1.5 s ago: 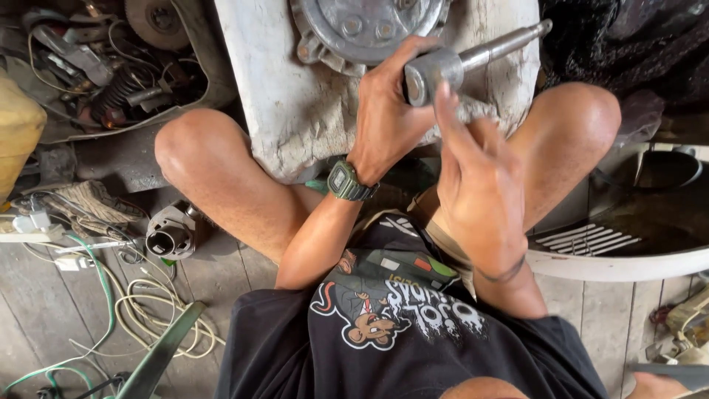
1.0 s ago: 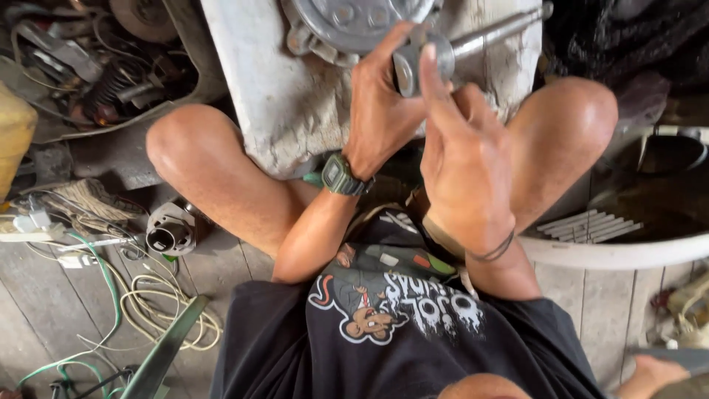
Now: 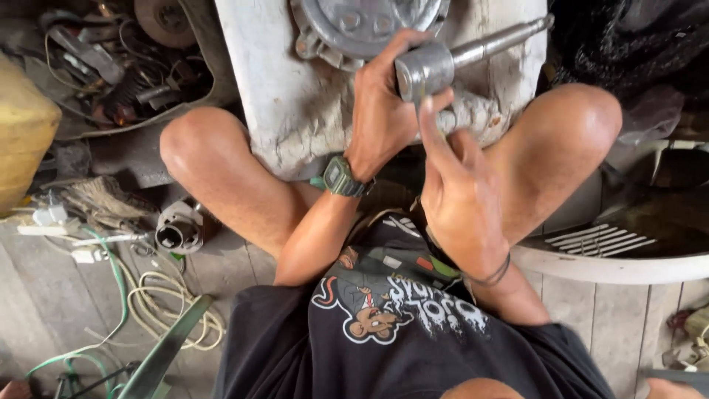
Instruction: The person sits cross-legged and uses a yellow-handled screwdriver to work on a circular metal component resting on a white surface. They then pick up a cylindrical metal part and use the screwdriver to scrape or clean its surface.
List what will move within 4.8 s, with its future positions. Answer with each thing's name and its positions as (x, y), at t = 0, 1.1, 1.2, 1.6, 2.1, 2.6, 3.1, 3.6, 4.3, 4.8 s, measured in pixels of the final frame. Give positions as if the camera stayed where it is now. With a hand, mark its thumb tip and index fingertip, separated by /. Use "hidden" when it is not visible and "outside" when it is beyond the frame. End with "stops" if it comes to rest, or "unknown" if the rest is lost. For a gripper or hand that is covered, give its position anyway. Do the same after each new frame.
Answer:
metal shaft with cylindrical head: (451, 60) (455, 71) (455, 73) (455, 80) (457, 81) (458, 83) (458, 86) (459, 85) (454, 90) (447, 103)
yellow-handled scraping tool: hidden (420, 65) (419, 65) (418, 67) (417, 69) (416, 71) hidden hidden hidden (461, 57)
left hand: (453, 94)/(434, 45) (451, 93)/(439, 56) (455, 98)/(446, 61) (442, 99)/(443, 58) (449, 94)/(444, 59) (440, 102)/(443, 69) (450, 101)/(446, 63) (445, 108)/(442, 64) (438, 109)/(440, 64) (437, 125)/(435, 69)
right hand: (434, 149)/(429, 108) (448, 132)/(434, 75) (464, 161)/(436, 96) (469, 155)/(438, 91) (473, 155)/(439, 96) (468, 141)/(430, 73) (480, 154)/(439, 95) (469, 132)/(426, 68) (460, 139)/(427, 82) (459, 62)/(462, 49)

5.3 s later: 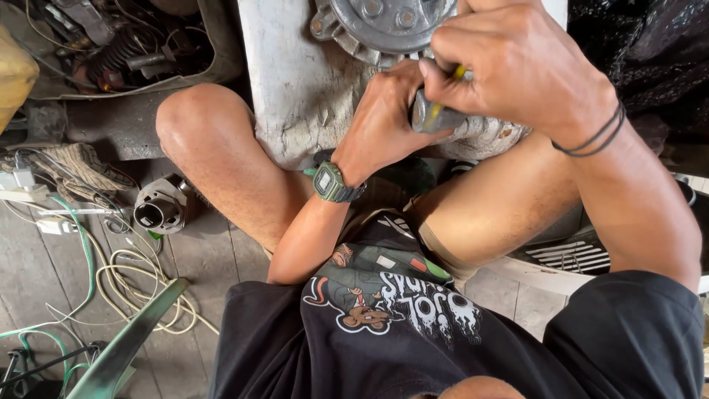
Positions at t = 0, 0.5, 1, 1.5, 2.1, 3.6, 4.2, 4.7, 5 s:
metal shaft with cylindrical head: (443, 115) (451, 107) (465, 119) (442, 121) hidden (469, 96) (501, 196) (522, 231) (513, 256)
yellow-handled scraping tool: (452, 80) (448, 78) (499, 54) (436, 114) (501, 8) (570, 112) (506, 249) (508, 289) (527, 307)
left hand: (454, 122)/(446, 82) (456, 125)/(431, 110) (468, 127)/(462, 83) (458, 121)/(437, 107) (451, 116)/(453, 77) (465, 115)/(462, 84) (514, 207)/(502, 174) (518, 240)/(518, 226) (509, 261)/(514, 253)
right hand: (432, 51)/(465, 64) (417, 73)/(442, 80) (484, 11)/(520, 35) (417, 77)/(460, 77) (436, 65)/(450, 74) (544, 141)/(568, 109) (501, 249)/(509, 239) (505, 296)/(510, 286) (503, 318)/(508, 303)

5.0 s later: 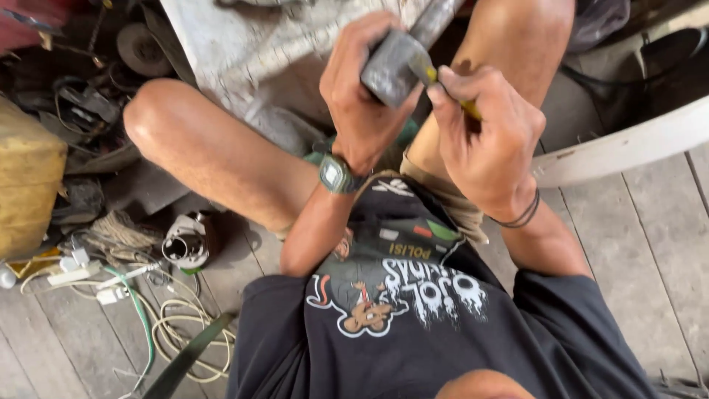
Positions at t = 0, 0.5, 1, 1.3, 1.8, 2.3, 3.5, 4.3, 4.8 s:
metal shaft with cylindrical head: (412, 47) (425, 75) (417, 73) (415, 67) (407, 33) outside (463, 130) (471, 184) (471, 187)
yellow-handled scraping tool: (452, 91) (439, 138) (465, 114) (440, 135) (449, 97) outside (481, 170) (481, 231) (503, 232)
left hand: (420, 64)/(401, 33) (436, 83)/(410, 58) (430, 93)/(408, 62) (433, 77)/(404, 53) (421, 54)/(395, 19) outside (479, 161)/(451, 126) (486, 208)/(460, 178) (488, 210)/(461, 179)
right hand: (429, 106)/(445, 110) (443, 128)/(453, 128) (444, 130)/(455, 132) (428, 131)/(442, 134) (432, 97)/(444, 91) outside (475, 194)/(491, 187) (481, 240)/(497, 234) (481, 248)/(491, 237)

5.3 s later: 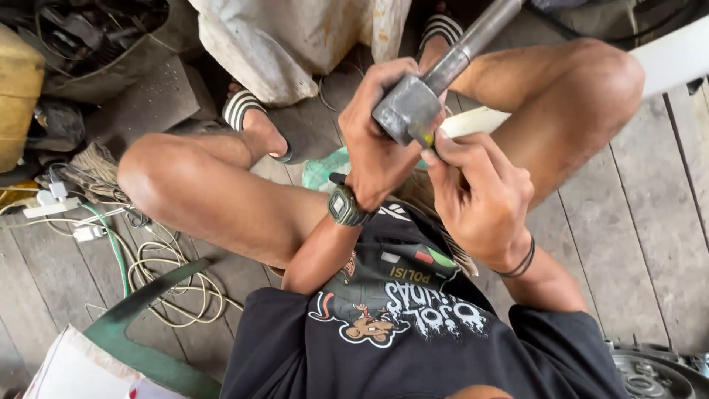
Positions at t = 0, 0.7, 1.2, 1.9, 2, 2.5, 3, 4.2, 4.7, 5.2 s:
metal shaft with cylindrical head: (430, 86) (409, 67) (411, 57) (408, 36) (409, 32) (404, 31) (407, 33) (408, 40) (403, 33) (403, 36)
yellow-handled scraping tool: (432, 144) (430, 107) (435, 90) (421, 71) (418, 85) (419, 77) (427, 68) (410, 87) (429, 83) (426, 85)
left hand: (447, 97)/(418, 64) (419, 90)/(399, 60) (417, 77)/(400, 50) (414, 57)/(397, 28) (417, 55)/(396, 26) (415, 52)/(393, 25) (417, 53)/(398, 24) (410, 61)/(392, 28) stops
right hand: (434, 142)/(448, 142) (417, 113)/(431, 121) (414, 92)/(431, 102) (400, 76)/(419, 86) (406, 85)/(421, 94) (404, 76)/(420, 86) (408, 69)/(424, 78) (392, 82)/(408, 90) (410, 76)/(426, 86) (408, 75)/(421, 86)

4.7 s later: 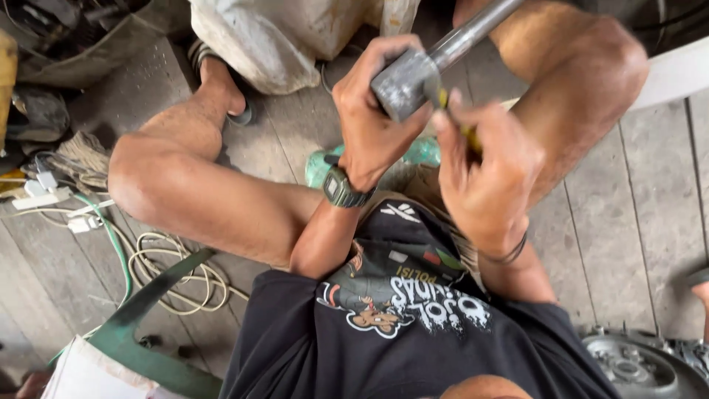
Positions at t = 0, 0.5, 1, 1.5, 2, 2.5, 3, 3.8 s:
metal shaft with cylindrical head: (430, 62) (429, 64) (417, 58) (410, 50) (404, 58) (401, 58) (395, 76) (357, 88)
yellow-handled scraping tool: (458, 120) (454, 121) (434, 123) (425, 123) (435, 106) (414, 124) (412, 138) (369, 150)
left hand: (439, 87)/(420, 58) (435, 88)/(415, 54) (434, 83)/(407, 53) (423, 79)/(396, 47) (425, 83)/(392, 53) (421, 82)/(389, 54) (413, 87)/(381, 57) (372, 88)/(336, 67)
right hand: (438, 114)/(453, 120) (436, 113)/(447, 119) (419, 122)/(437, 129) (411, 125)/(427, 128) (410, 118)/(425, 118) (398, 132)/(415, 133) (401, 128)/(418, 123) (363, 143)/(380, 138)

